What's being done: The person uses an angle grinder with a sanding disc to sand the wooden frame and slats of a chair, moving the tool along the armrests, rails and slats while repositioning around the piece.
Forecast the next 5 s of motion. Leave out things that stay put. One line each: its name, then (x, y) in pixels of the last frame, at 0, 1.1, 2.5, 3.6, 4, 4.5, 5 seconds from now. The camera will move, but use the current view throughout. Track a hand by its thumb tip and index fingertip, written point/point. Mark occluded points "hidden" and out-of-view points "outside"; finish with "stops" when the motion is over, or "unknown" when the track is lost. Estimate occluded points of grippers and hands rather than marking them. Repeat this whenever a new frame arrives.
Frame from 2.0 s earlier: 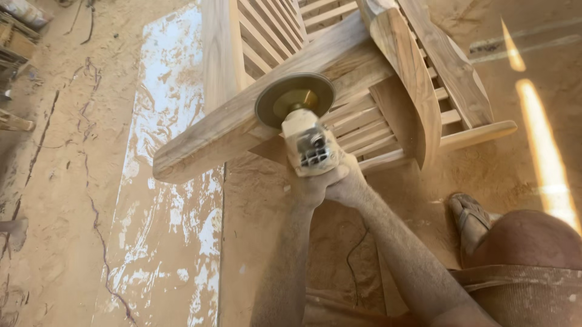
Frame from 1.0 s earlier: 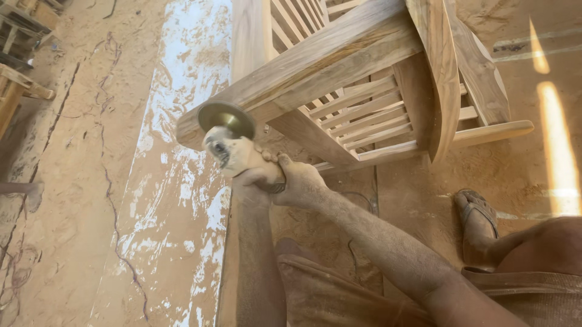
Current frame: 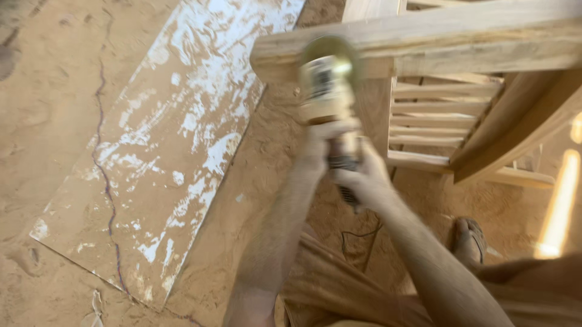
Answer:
angle grinder with sanding disc: (329, 104) (441, 86) (320, 95) (282, 103) (377, 98) (468, 98) (292, 109)
left hand: (349, 127)/(338, 107) (451, 126)/(444, 104) (348, 118)/(344, 102) (306, 121)/(301, 99) (396, 140)/(393, 109) (444, 149)/(433, 107) (311, 135)/(305, 108)
right hand: (338, 176)/(347, 146) (397, 166)/(405, 136) (349, 145)/(353, 119) (317, 147)/(320, 122) (374, 153)/(383, 139) (412, 136)/(415, 123) (304, 153)/(309, 122)

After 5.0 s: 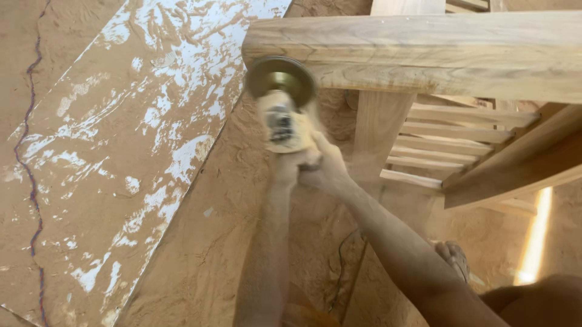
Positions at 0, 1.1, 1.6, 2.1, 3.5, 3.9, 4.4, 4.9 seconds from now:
angle grinder with sanding disc: (285, 118) (369, 131) (251, 117) (504, 151) (557, 137) (572, 145) (444, 211) (482, 255)
left hand: (307, 152)/(301, 118) (388, 166)/(380, 138) (290, 147)/(279, 114) (485, 202)/(477, 152) (575, 208)/(537, 152) outside/(541, 148) (449, 256)/(427, 223) (506, 280)/(485, 248)
right hand: (294, 170)/(302, 134) (342, 158)/(347, 139) (282, 170)/(290, 140) (419, 185)/(440, 156) (477, 171)/(486, 153) (493, 173)/(494, 150) (398, 235)/(395, 224) (445, 272)/(448, 264)

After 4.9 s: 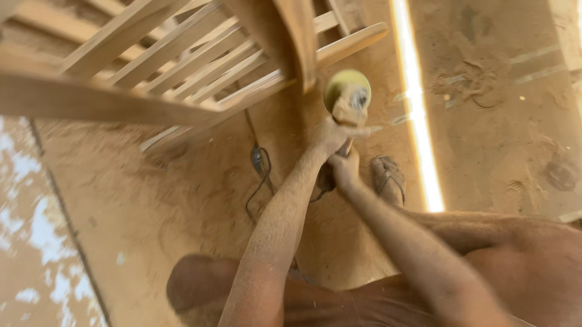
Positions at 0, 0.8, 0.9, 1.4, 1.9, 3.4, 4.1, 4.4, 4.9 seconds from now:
angle grinder with sanding disc: (346, 114) (334, 66) (337, 69) (340, 72) (396, 67) outside hidden hidden hidden
black power cord: (255, 193) (255, 193) (255, 193) (255, 193) (255, 193) (472, 177) (512, 15) outside outside
left hand: (368, 127)/(347, 103) (346, 51)/(341, 62) (350, 57)/(346, 69) (356, 60)/(348, 71) (425, 47)/(409, 62) (546, 94)/(496, 114) (573, 263)/outside outside outside
right hand: (327, 153)/(330, 140) (352, 105)/(353, 98) (358, 109)/(357, 102) (362, 113)/(358, 104) (414, 105)/(405, 105) outside outside unknown

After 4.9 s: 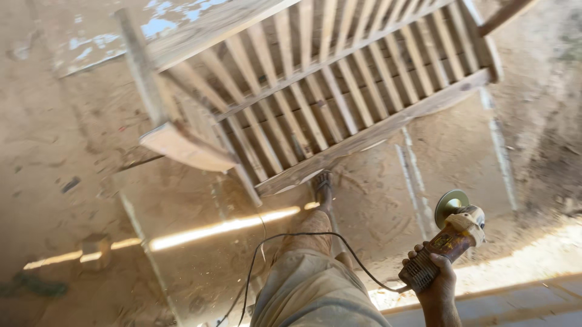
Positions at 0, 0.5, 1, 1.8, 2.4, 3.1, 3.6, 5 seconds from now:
angle grinder with sanding disc: (449, 241) (558, 241) (566, 107) (265, 126) (190, 67) (173, 62) (196, 52) (299, 2)
black power cord: (305, 233) (313, 158) (288, 218) (263, 233) stops
left hand: (232, 271)/(227, 284) (254, 172)/(252, 182) (313, 215)/(301, 227) (277, 134)/(281, 134) (200, 61)/(208, 69) (176, 55)/(186, 63) (205, 48)/(210, 53) (312, 6)/(309, 15)
right hand: (433, 257)/(425, 244) (529, 249)/(520, 237) (548, 133)/(537, 127) (285, 158)/(280, 149) (201, 79)/(204, 83) (182, 73)/(190, 80) (203, 63)/(208, 69) (297, 16)/(295, 25)

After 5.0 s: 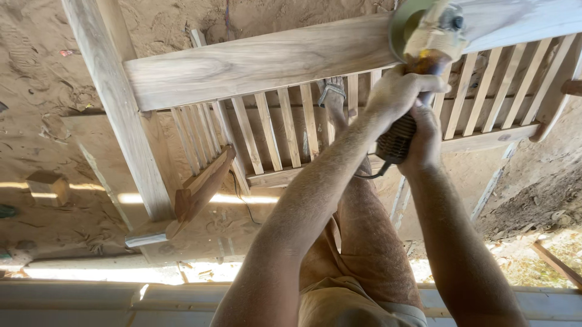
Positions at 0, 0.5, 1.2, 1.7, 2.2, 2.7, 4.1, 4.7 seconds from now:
angle grinder with sanding disc: (423, 64) (265, 95) (414, 106) (271, 131) (267, 125) (421, 96) (282, 121) (387, 109)
left hand: (440, 87)/(424, 81) (278, 115)/(276, 102) (428, 135)/(416, 139) (294, 133)/(291, 125) (287, 133)/(288, 127) (445, 121)/(436, 120) (312, 132)/(308, 118) (403, 125)/(405, 113)
right hand: (412, 104)/(396, 95) (265, 137)/(267, 122) (403, 147)/(388, 139) (292, 170)/(295, 152) (277, 167)/(281, 152) (410, 132)/(391, 128) (304, 160)/(304, 137) (384, 153)/(376, 161)

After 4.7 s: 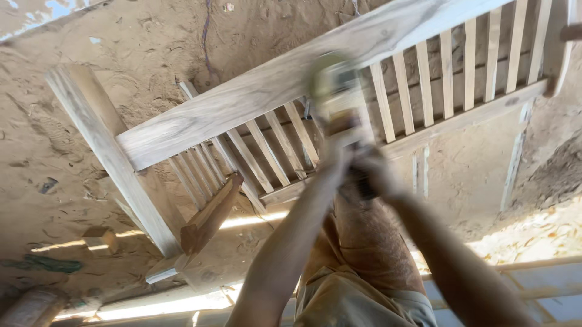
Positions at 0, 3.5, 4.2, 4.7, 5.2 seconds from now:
angle grinder with sanding disc: (344, 116) outside outside outside (515, 115)
black power cord: hidden (409, 219) (487, 211) stops
left hand: (362, 128)/(362, 117) outside/(392, 308) (530, 324)/(509, 295) outside (530, 132)/(508, 124)
right hand: (351, 158)/(348, 165) outside outside outside (502, 126)/(498, 124)

